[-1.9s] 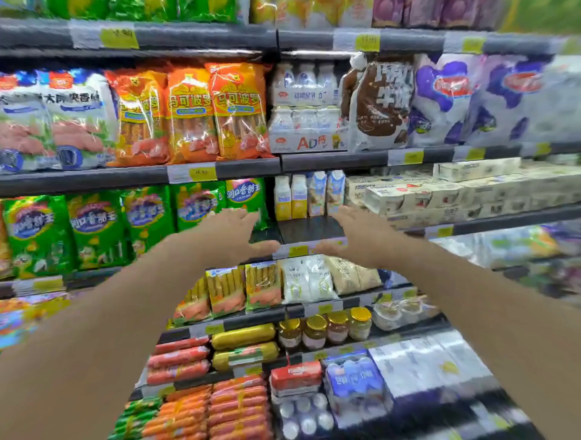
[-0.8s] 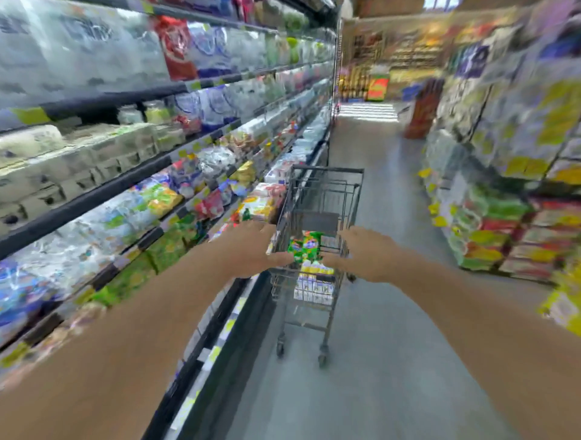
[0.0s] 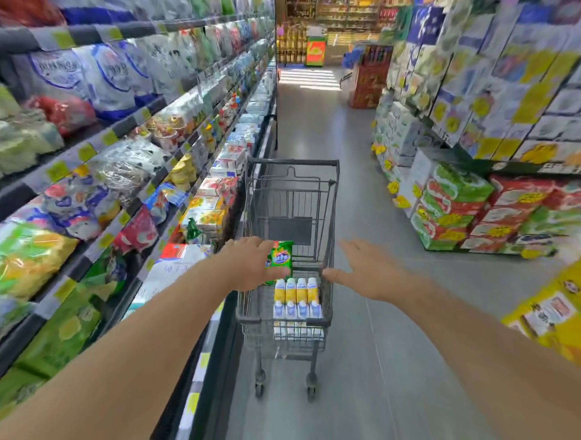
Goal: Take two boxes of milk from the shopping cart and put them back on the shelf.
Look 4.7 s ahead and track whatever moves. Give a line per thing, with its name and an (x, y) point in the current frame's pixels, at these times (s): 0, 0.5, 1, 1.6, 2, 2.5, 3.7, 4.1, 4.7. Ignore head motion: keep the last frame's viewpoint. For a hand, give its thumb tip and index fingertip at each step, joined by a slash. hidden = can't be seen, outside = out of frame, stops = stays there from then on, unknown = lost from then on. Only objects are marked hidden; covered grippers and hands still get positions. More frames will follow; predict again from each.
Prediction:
blue and white milk carton: (279, 318) (279, 318) (279, 318) (279, 318) (277, 320) (271, 274) outside hidden hidden
blue and white milk carton: (315, 319) (315, 319) (315, 319) (315, 319) (312, 320) (295, 267) (65, 248) hidden hidden
left hand: (288, 270)/(272, 237) (296, 251)/(280, 241) (288, 290)/(279, 288) (287, 312)/(277, 318) (282, 315)/(276, 313) (277, 272)/(270, 269) outside unknown
right hand: (324, 270)/(341, 246) (311, 256)/(320, 249) (308, 293)/(309, 291) (309, 312)/(317, 311) (306, 320)/(317, 312) (289, 271)/(298, 265) (28, 267)/(24, 225) unknown

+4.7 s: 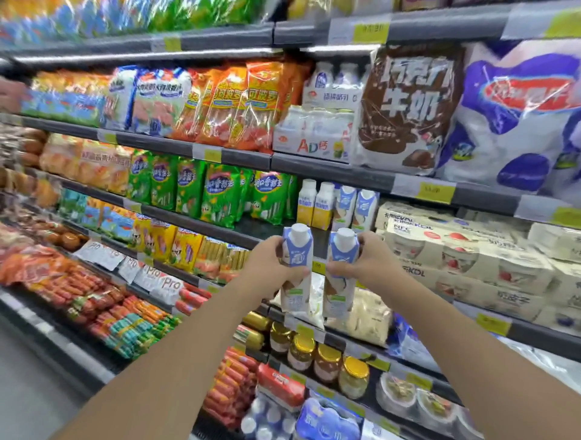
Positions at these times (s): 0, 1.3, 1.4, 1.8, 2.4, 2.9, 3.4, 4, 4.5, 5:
blue and white milk carton: (296, 268) (336, 218) (337, 218) (338, 216) (339, 207) stops
blue and white milk carton: (340, 272) (358, 224) (359, 222) (360, 222) (362, 211) stops
left hand: (309, 269)/(298, 249) (335, 237)/(332, 223) (336, 235)/(333, 222) (337, 232)/(334, 219) (330, 233)/(323, 223) outside unknown
right hand: (321, 268)/(340, 250) (345, 239)/(359, 229) (348, 237)/(360, 228) (349, 234)/(363, 224) (331, 230)/(347, 234) outside unknown

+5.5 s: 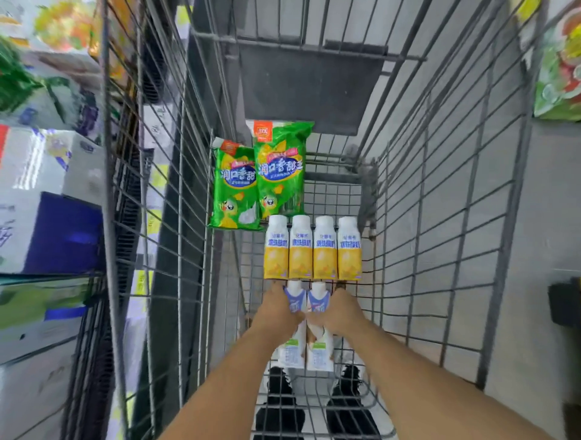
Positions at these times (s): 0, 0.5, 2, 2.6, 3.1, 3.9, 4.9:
blue and white milk carton: (292, 325) (288, 313) hidden hidden hidden hidden hidden
blue and white milk carton: (320, 327) (321, 313) hidden hidden hidden hidden hidden
left hand: (304, 315)/(287, 291) (305, 306)/(280, 280) unknown
right hand: (305, 315)/(315, 313) (301, 312)/(315, 287) unknown

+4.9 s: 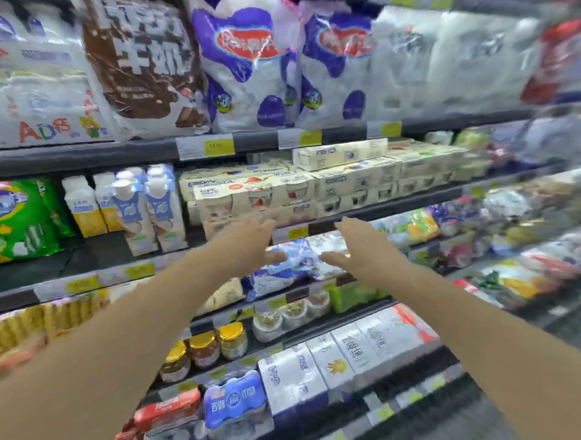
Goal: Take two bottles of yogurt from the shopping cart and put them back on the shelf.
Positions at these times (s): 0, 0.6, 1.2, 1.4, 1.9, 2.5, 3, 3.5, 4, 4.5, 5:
yellow and white yogurt bottle: hidden (573, 427) (573, 427) (573, 427) (573, 427) (573, 427) (575, 430) outside outside (542, 212) (321, 265)
yellow and white yogurt bottle: hidden outside outside outside outside outside outside outside outside outside (382, 251)
left hand: (287, 256)/(273, 225) outside outside outside outside outside/(573, 412) outside/(560, 420) outside outside (560, 215)/(533, 202) (346, 262)/(310, 248)
right hand: (318, 252)/(335, 224) outside outside outside outside outside outside outside outside outside (370, 264)/(363, 235)

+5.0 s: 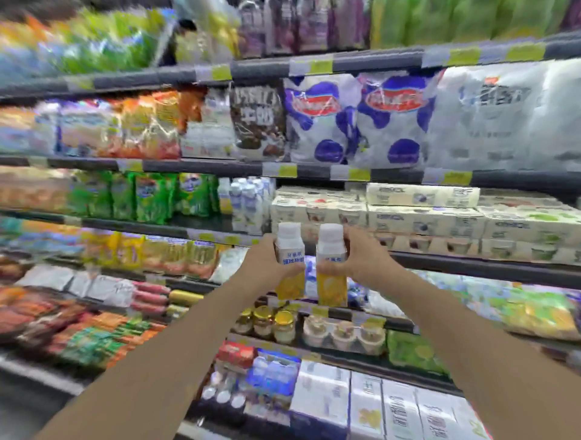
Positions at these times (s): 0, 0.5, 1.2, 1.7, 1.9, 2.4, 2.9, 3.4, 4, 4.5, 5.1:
yellow and white yogurt bottle: (290, 260) (159, 241) (178, 206) (196, 200) (199, 200) (205, 200) (213, 199) (211, 199) (209, 198) (211, 198) (201, 197)
yellow and white yogurt bottle: (331, 265) (190, 243) (197, 204) (213, 201) (214, 201) (222, 202) stops
left hand: (305, 265)/(289, 247) (172, 243)/(158, 232) (189, 210)/(179, 201) (203, 205)/(199, 194) (205, 205)/(201, 195) (210, 206)/(207, 195) (219, 207)/(214, 196) (216, 208)/(211, 195) (214, 207)/(209, 196) (215, 207)/(210, 196) (192, 216)/(195, 205)
right hand: (317, 270)/(325, 249) (176, 248)/(189, 229) (183, 206)/(197, 194) (207, 201)/(215, 192) (206, 204)/(218, 196) (218, 219)/(229, 212) (208, 218)/(227, 210) (202, 219)/(221, 208) (205, 224)/(218, 212) (205, 225)/(218, 213) (191, 211)/(212, 211)

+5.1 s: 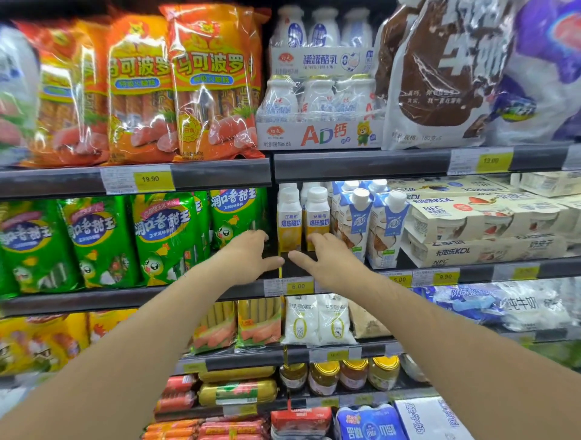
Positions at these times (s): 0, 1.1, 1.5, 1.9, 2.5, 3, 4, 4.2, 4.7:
left hand: (284, 258)/(265, 233) outside outside outside outside outside outside outside outside
right hand: (289, 251)/(307, 240) outside outside outside outside outside outside outside outside

